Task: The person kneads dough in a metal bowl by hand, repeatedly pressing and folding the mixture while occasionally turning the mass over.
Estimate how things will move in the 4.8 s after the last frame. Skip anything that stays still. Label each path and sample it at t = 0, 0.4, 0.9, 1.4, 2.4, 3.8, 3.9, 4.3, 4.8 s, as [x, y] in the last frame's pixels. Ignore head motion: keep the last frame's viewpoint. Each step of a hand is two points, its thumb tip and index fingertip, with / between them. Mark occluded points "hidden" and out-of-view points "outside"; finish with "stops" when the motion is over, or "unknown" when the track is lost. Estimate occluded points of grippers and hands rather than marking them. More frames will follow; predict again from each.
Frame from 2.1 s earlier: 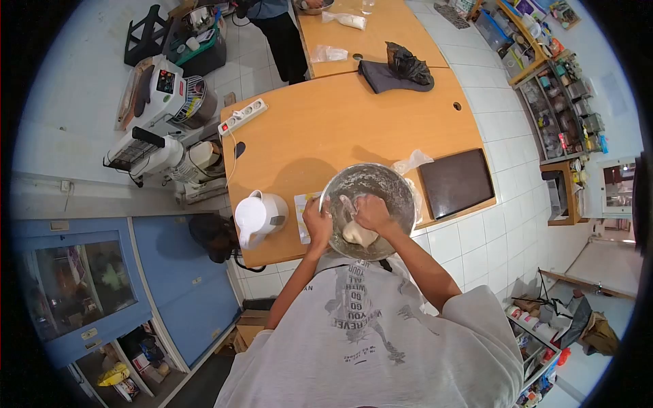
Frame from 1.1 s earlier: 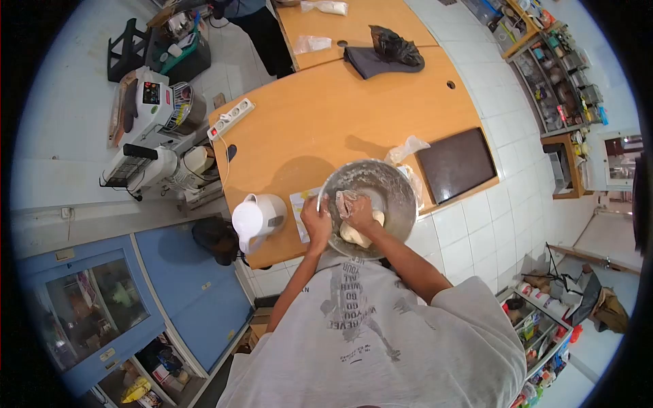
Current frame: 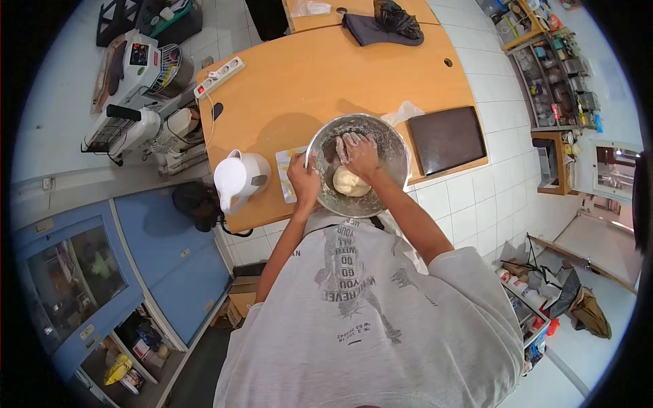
metal mixing bowl: [358, 165] [358, 163] [358, 164] [359, 163] [360, 166] [353, 147] [354, 147] [352, 149] [354, 164]
ball of pale dough: [351, 181] [356, 174] [352, 179] [350, 179] [349, 174] [340, 154] [342, 153] [336, 162] [350, 165]
left hand: [313, 151]/[312, 151] [314, 152]/[313, 152] [314, 149]/[314, 145] [314, 149]/[313, 145] [315, 153]/[315, 153] [308, 145]/[307, 140] [308, 146]/[307, 141] [307, 146]/[304, 139] [309, 149]/[308, 143]
right hand: [339, 142]/[344, 135] [342, 140]/[341, 133] [326, 146]/[329, 153] [344, 138]/[343, 140] [334, 143]/[335, 136] [352, 160]/[347, 137] [353, 159]/[348, 135] [345, 168]/[341, 151] [353, 148]/[348, 143]

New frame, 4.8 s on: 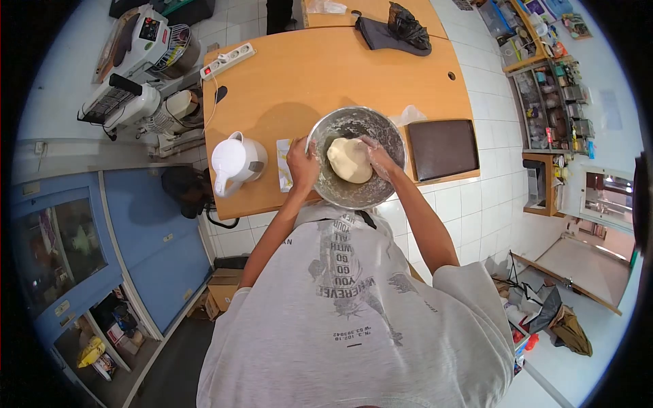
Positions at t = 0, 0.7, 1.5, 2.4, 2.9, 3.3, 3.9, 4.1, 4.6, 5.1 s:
ball of pale dough: [350, 160] [349, 150] [353, 174] [351, 166] [349, 173] [355, 171] [349, 164] [348, 167] [358, 169] [359, 166]
left hand: [313, 139]/[312, 133] [313, 140]/[312, 135] [312, 140]/[311, 135] [307, 143]/[305, 140] [311, 144]/[308, 143] [311, 146]/[309, 144] [309, 148]/[308, 150] [309, 148]/[307, 149] [309, 146]/[307, 145] [312, 145]/[309, 143]
right hand: [354, 144]/[350, 139] [338, 161]/[356, 130] [354, 157]/[351, 148] [341, 144]/[343, 140] [328, 141]/[338, 144] [326, 158]/[327, 147] [328, 136]/[329, 133] [336, 125]/[331, 132] [332, 158]/[334, 150] [330, 156]/[334, 151]

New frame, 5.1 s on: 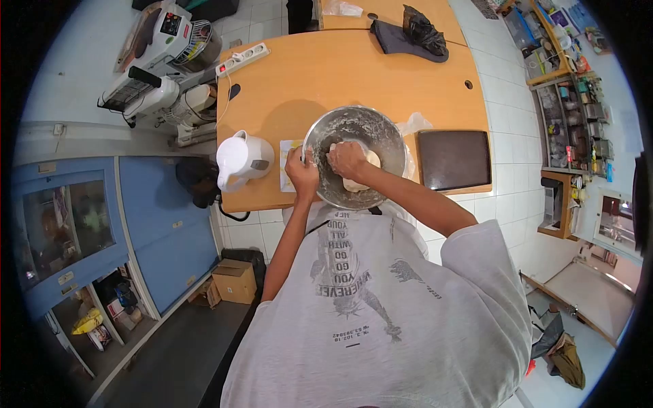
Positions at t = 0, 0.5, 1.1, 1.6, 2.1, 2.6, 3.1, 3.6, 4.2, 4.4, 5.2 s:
ball of pale dough: [360, 171] [355, 168] [353, 167] [350, 170] [350, 170] [349, 158] [352, 164] [349, 165] [347, 156] [345, 161] [360, 164]
right hand: [332, 159]/[337, 154] [323, 158]/[325, 149] [332, 122]/[331, 124] [347, 149]/[357, 142] [351, 165]/[350, 142] [343, 154]/[341, 132] [341, 121]/[346, 136] [325, 137]/[332, 136] [324, 125]/[329, 121] [329, 119]/[333, 123] [351, 165]/[340, 148]

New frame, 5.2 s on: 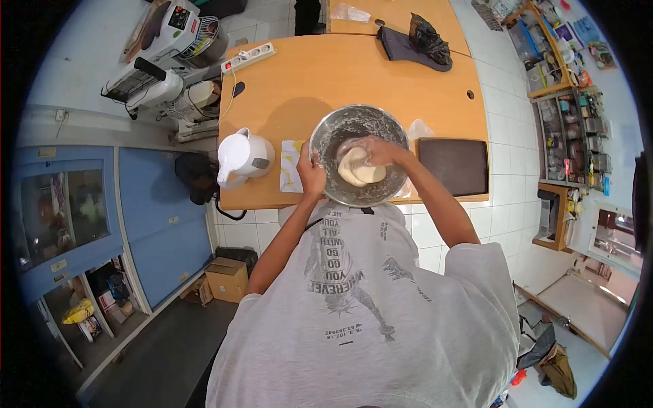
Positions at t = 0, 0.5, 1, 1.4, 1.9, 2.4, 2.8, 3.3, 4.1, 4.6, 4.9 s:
ball of pale dough: [361, 167] [359, 163] [355, 159] [354, 156] [360, 166] [358, 169] [360, 174] [352, 162] [362, 173] [350, 174] [350, 174]
right hand: [353, 168]/[342, 151] [334, 159]/[334, 141] [334, 140]/[343, 138] [346, 142]/[341, 135] [344, 140]/[354, 149] [336, 155]/[345, 153] [337, 166]/[340, 153] [340, 134]/[345, 132] [357, 182]/[341, 155] [345, 157]/[347, 146] [335, 141]/[349, 140]

